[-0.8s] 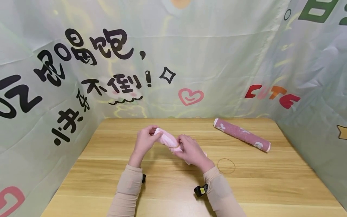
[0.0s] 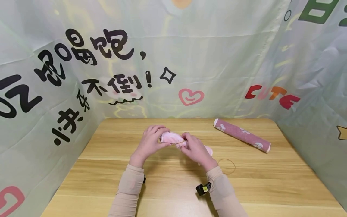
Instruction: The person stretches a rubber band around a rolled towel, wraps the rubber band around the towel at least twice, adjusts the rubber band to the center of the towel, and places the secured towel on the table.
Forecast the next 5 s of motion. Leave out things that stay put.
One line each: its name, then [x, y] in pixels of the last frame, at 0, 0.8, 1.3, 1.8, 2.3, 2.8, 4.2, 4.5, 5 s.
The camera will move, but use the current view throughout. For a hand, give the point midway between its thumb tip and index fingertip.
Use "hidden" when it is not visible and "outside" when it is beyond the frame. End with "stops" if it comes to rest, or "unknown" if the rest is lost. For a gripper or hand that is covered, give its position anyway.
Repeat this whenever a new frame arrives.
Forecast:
light pink rolled towel: [181, 142] [181, 146] [177, 144] [176, 145] [175, 145] [174, 145] [178, 146] stops
thin brown rubber band: [179, 143] [179, 145] [176, 139] [174, 143] [173, 144] [172, 145] [176, 145] stops
right hand: [184, 143] [182, 146] [176, 148] [175, 150] [174, 149] [174, 151] [181, 146] [184, 148] [186, 146]

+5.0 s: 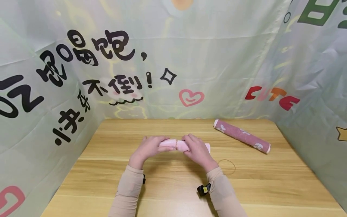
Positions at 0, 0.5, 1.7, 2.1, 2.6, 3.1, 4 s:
right hand: [186, 146] [181, 147] [181, 152] [183, 147] [184, 146] [179, 150] [182, 145]

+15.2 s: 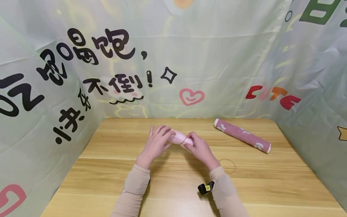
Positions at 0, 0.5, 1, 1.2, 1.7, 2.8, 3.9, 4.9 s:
light pink rolled towel: [182, 139] [181, 142] [177, 142] [175, 142] [175, 145] [174, 146] [176, 146] [178, 145]
thin brown rubber band: [184, 140] [181, 142] [177, 143] [175, 144] [176, 146] [175, 146] [177, 144] [180, 144]
right hand: [188, 142] [186, 144] [181, 144] [178, 147] [179, 149] [177, 152] [180, 152] [183, 145]

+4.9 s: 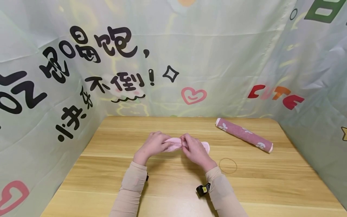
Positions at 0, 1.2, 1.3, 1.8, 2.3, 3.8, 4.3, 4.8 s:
light pink rolled towel: [179, 143] [181, 136] [181, 136] [180, 139] stops
left hand: [175, 144] [178, 137] [178, 137] [176, 137] [174, 138] [178, 139] [175, 137] [179, 139]
right hand: [185, 144] [192, 141] [192, 141] [190, 144] [186, 141] [188, 142] [184, 142] [187, 142]

